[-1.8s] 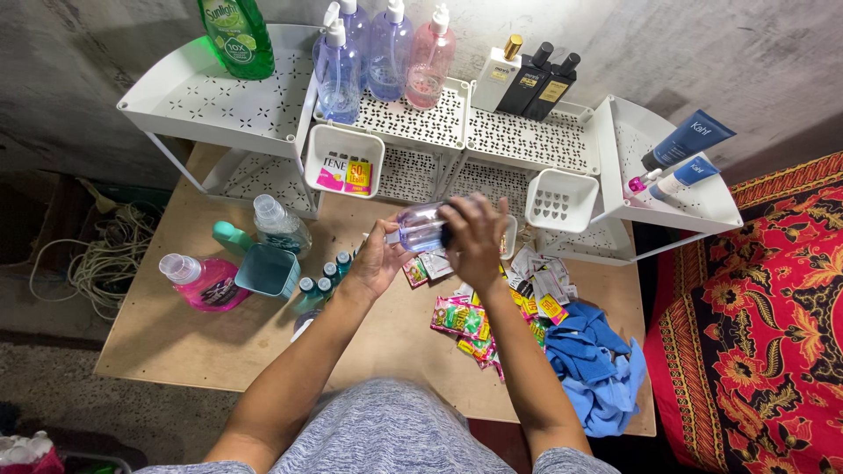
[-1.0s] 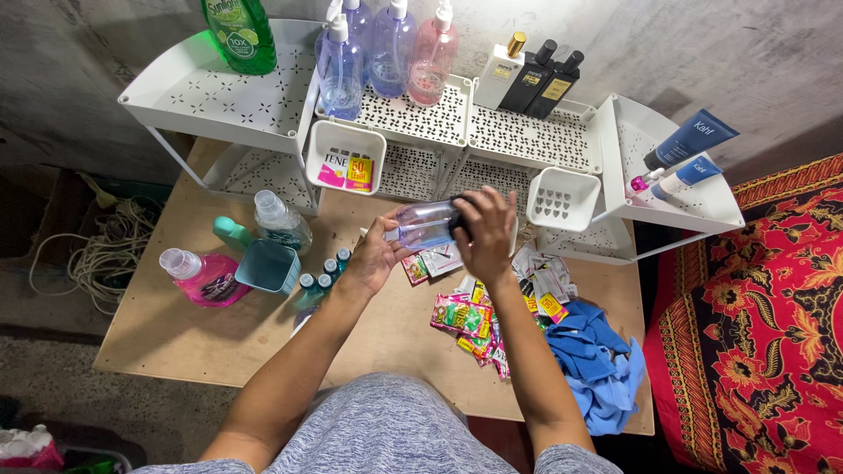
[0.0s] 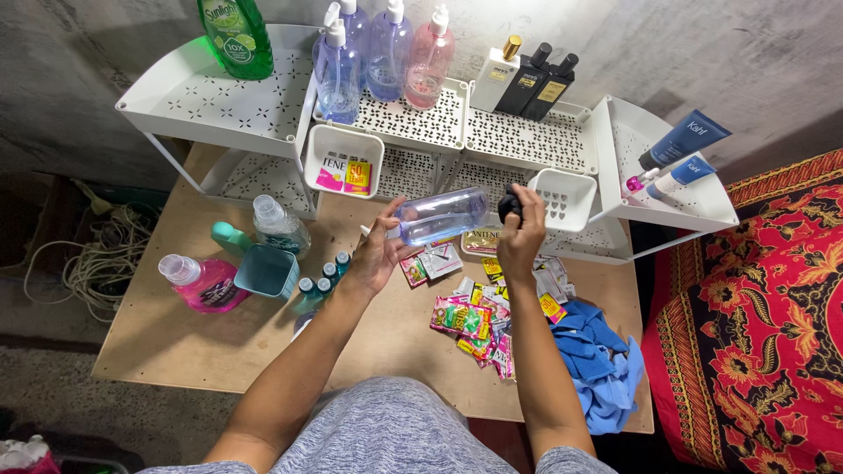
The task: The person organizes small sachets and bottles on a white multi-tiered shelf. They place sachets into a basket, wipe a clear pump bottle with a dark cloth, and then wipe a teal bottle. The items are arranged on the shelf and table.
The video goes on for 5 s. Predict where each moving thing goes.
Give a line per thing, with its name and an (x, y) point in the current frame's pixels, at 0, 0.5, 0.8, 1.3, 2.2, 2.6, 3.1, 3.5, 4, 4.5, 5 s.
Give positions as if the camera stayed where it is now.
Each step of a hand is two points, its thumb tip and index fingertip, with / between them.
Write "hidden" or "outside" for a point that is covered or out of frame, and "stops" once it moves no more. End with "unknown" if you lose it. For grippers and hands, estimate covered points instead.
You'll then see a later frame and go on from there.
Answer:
small dark cloth: (508, 205) (475, 215) (511, 199) (498, 199) (511, 201) (437, 238) (481, 208) (496, 200) (433, 229) (496, 197) (507, 211)
left hand: (392, 220)/(401, 199) (401, 222)/(417, 207) (397, 211)/(417, 204) (400, 218)/(414, 203) (394, 216)/(409, 201) (401, 220)/(418, 199) stops
right hand: (513, 211)/(510, 185) (474, 224)/(474, 200) (513, 197)/(516, 182) (499, 210)/(503, 185) (517, 203)/(518, 182) (440, 245)/(434, 222) (490, 221)/(492, 193) (502, 206)/(503, 181) (445, 239)/(434, 216) (496, 206)/(504, 176) (512, 217)/(510, 197)

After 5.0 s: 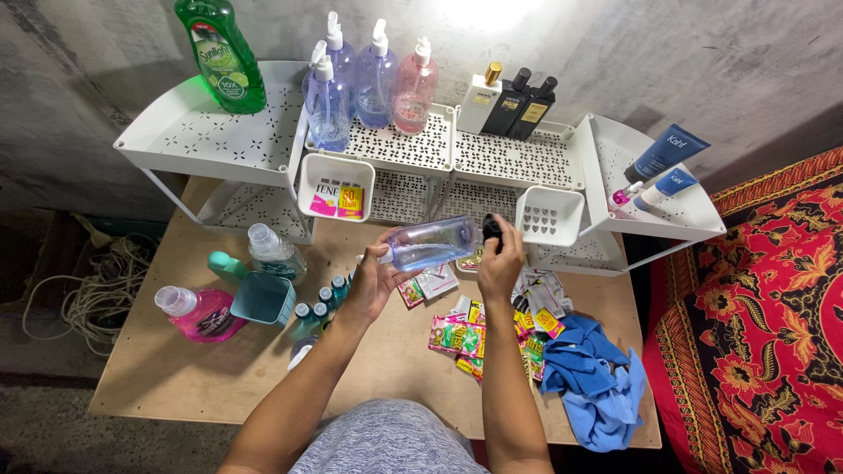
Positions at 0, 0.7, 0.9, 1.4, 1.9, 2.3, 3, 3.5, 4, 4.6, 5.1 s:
small dark cloth: (491, 230) (499, 232) (491, 230) (499, 229) (460, 235) (446, 233) (459, 228) (493, 216) (458, 224) (422, 240) (469, 222)
right hand: (496, 236)/(494, 216) (504, 230)/(505, 212) (487, 243)/(503, 216) (499, 230)/(504, 209) (465, 249)/(458, 224) (447, 252)/(448, 222) (459, 250)/(463, 218) (502, 217)/(497, 203) (462, 229)/(461, 208) (421, 255)/(422, 231) (468, 234)/(474, 210)

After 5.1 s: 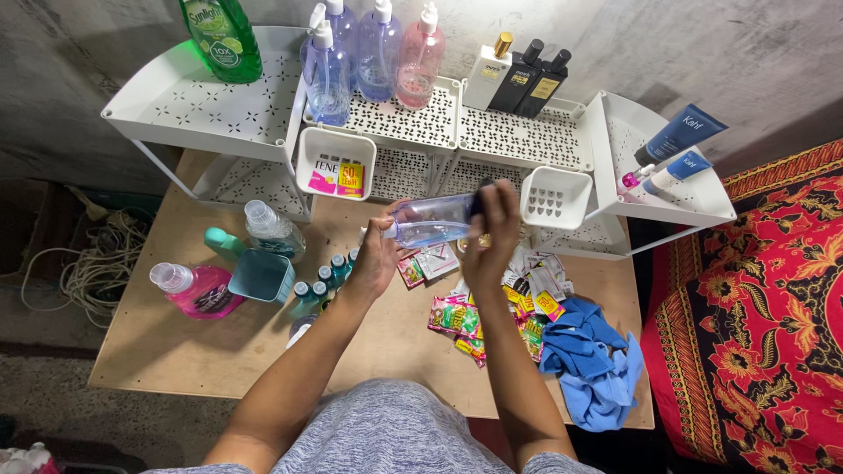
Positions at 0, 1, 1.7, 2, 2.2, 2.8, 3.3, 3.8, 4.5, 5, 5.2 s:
clear bluish pump bottle: (432, 221) (417, 227) (415, 226) (429, 225) (426, 217) (420, 216) (425, 226) stops
small dark cloth: (478, 203) (430, 219) (424, 222) (485, 202) (476, 205) (496, 199) (470, 208) (408, 227) (408, 234) (483, 208) (405, 235)
left hand: (387, 219)/(408, 200) (393, 227)/(409, 208) (395, 232)/(407, 205) (393, 230)/(403, 209) (390, 227)/(401, 209) (380, 225)/(400, 211) (383, 230)/(402, 217) (387, 228)/(402, 215) (382, 224)/(397, 216) (377, 228)/(385, 205) (385, 229)/(398, 206)
right hand: (477, 216)/(484, 190) (431, 235)/(434, 209) (431, 238)/(424, 211) (496, 203)/(494, 185) (474, 211)/(480, 188) (500, 202)/(506, 182) (472, 212)/(477, 188) (409, 247)/(405, 226) (414, 249)/(409, 224) (489, 213)/(495, 186) (413, 251)/(410, 222)

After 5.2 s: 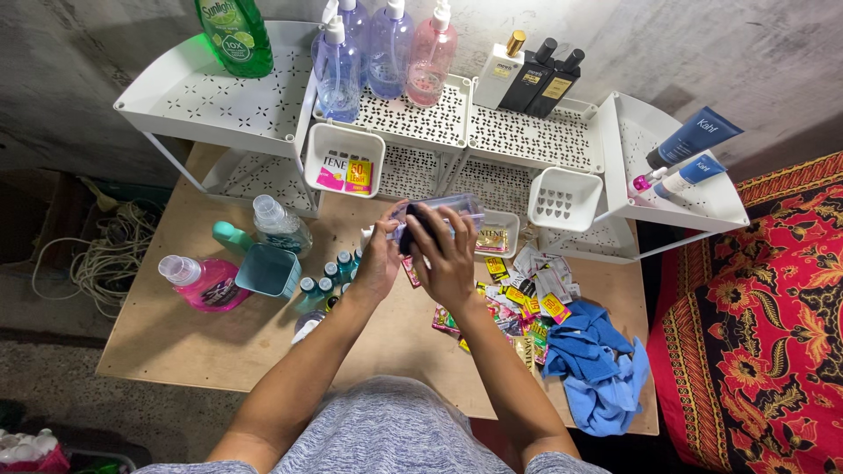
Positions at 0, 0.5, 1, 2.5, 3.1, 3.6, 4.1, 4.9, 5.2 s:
clear bluish pump bottle: (433, 215) (427, 219) (429, 219) (432, 214) (436, 223) (425, 219) (417, 220) (422, 220) (418, 226)
small dark cloth: (414, 228) (505, 200) (477, 201) (507, 201) (498, 200) (447, 212) (432, 220) (463, 222) (475, 225)
left hand: (393, 221)/(407, 198) (386, 219)/(399, 200) (389, 221)/(403, 206) (387, 219)/(413, 217) (400, 227)/(407, 201) (400, 225)/(403, 203) (402, 223)/(404, 194) (382, 210)/(410, 205) (376, 217)/(398, 215)
right hand: (421, 244)/(419, 215) (508, 203)/(516, 179) (484, 207)/(484, 181) (514, 211)/(520, 185) (504, 204)/(508, 183) (459, 223)/(451, 197) (438, 227)/(438, 204) (475, 236)/(470, 215) (477, 239)/(475, 215)

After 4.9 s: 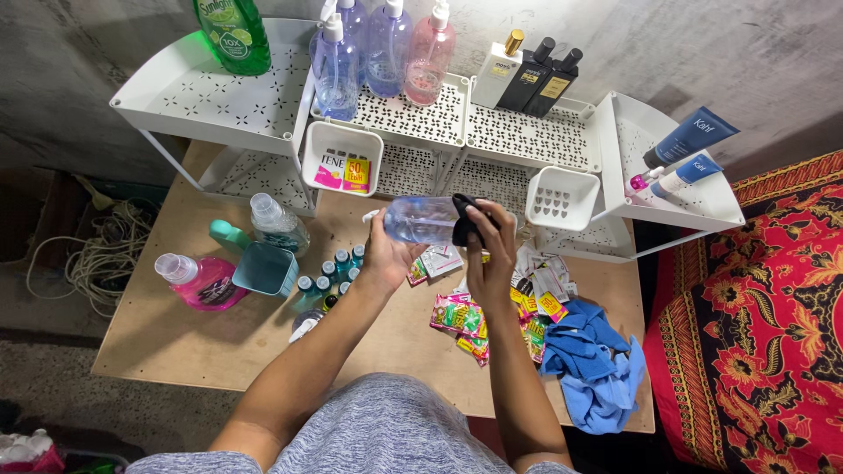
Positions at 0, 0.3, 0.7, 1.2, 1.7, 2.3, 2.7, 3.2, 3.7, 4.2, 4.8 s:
clear bluish pump bottle: (421, 220) (417, 226) (415, 230) (418, 231) (416, 230) (412, 228) (414, 230) (414, 235) (410, 235) (404, 221) (402, 227)
small dark cloth: (464, 221) (475, 225) (446, 233) (460, 241) (442, 229) (429, 232) (484, 207) (467, 217) (445, 234) (445, 232) (454, 222)
left hand: (382, 210)/(410, 205) (375, 217)/(398, 215) (385, 218)/(413, 216) (382, 226)/(412, 220) (391, 222)/(419, 218) (387, 219)/(418, 217) (381, 225)/(408, 220) (380, 220)/(408, 220) (375, 213)/(404, 213) (359, 212)/(395, 205) (357, 222)/(390, 217)
right hand: (476, 234)/(471, 213) (477, 238)/(475, 214) (451, 245)/(453, 220) (464, 251)/(466, 233) (449, 250)/(444, 231) (441, 254)/(435, 231) (490, 221)/(487, 194) (475, 223)/(467, 202) (456, 245)/(447, 217) (440, 254)/(446, 222) (458, 236)/(462, 205)

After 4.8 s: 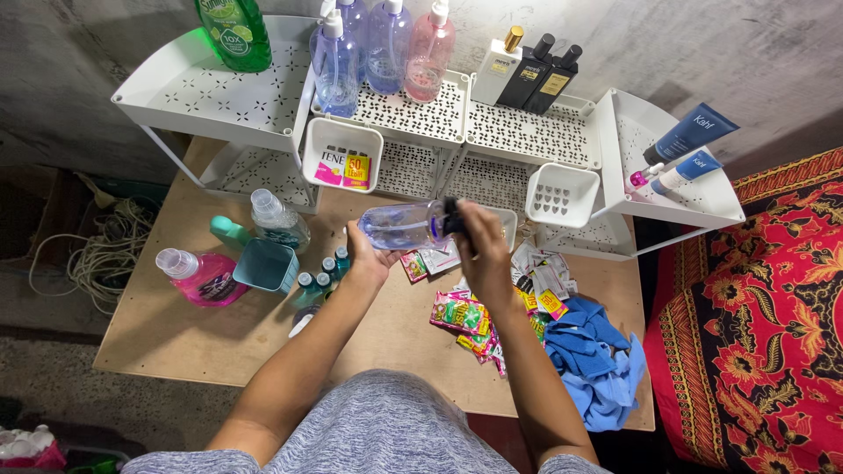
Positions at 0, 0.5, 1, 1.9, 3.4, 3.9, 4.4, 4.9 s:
small dark cloth: (453, 220) (477, 204) (466, 219) (456, 217) (453, 215) (438, 217) (473, 206) (470, 213)
left hand: (357, 220)/(390, 215) (357, 220)/(387, 215) (363, 217)/(396, 214) (363, 211)/(394, 211) (366, 207)/(395, 207) (364, 205)/(395, 201) (359, 202)/(389, 197) (355, 206)/(384, 203)
right hand: (457, 233)/(461, 202) (483, 222)/(481, 190) (467, 219)/(466, 203) (457, 235)/(467, 204) (460, 228)/(463, 217) (445, 242)/(451, 227) (495, 220)/(491, 195) (478, 231)/(470, 212)

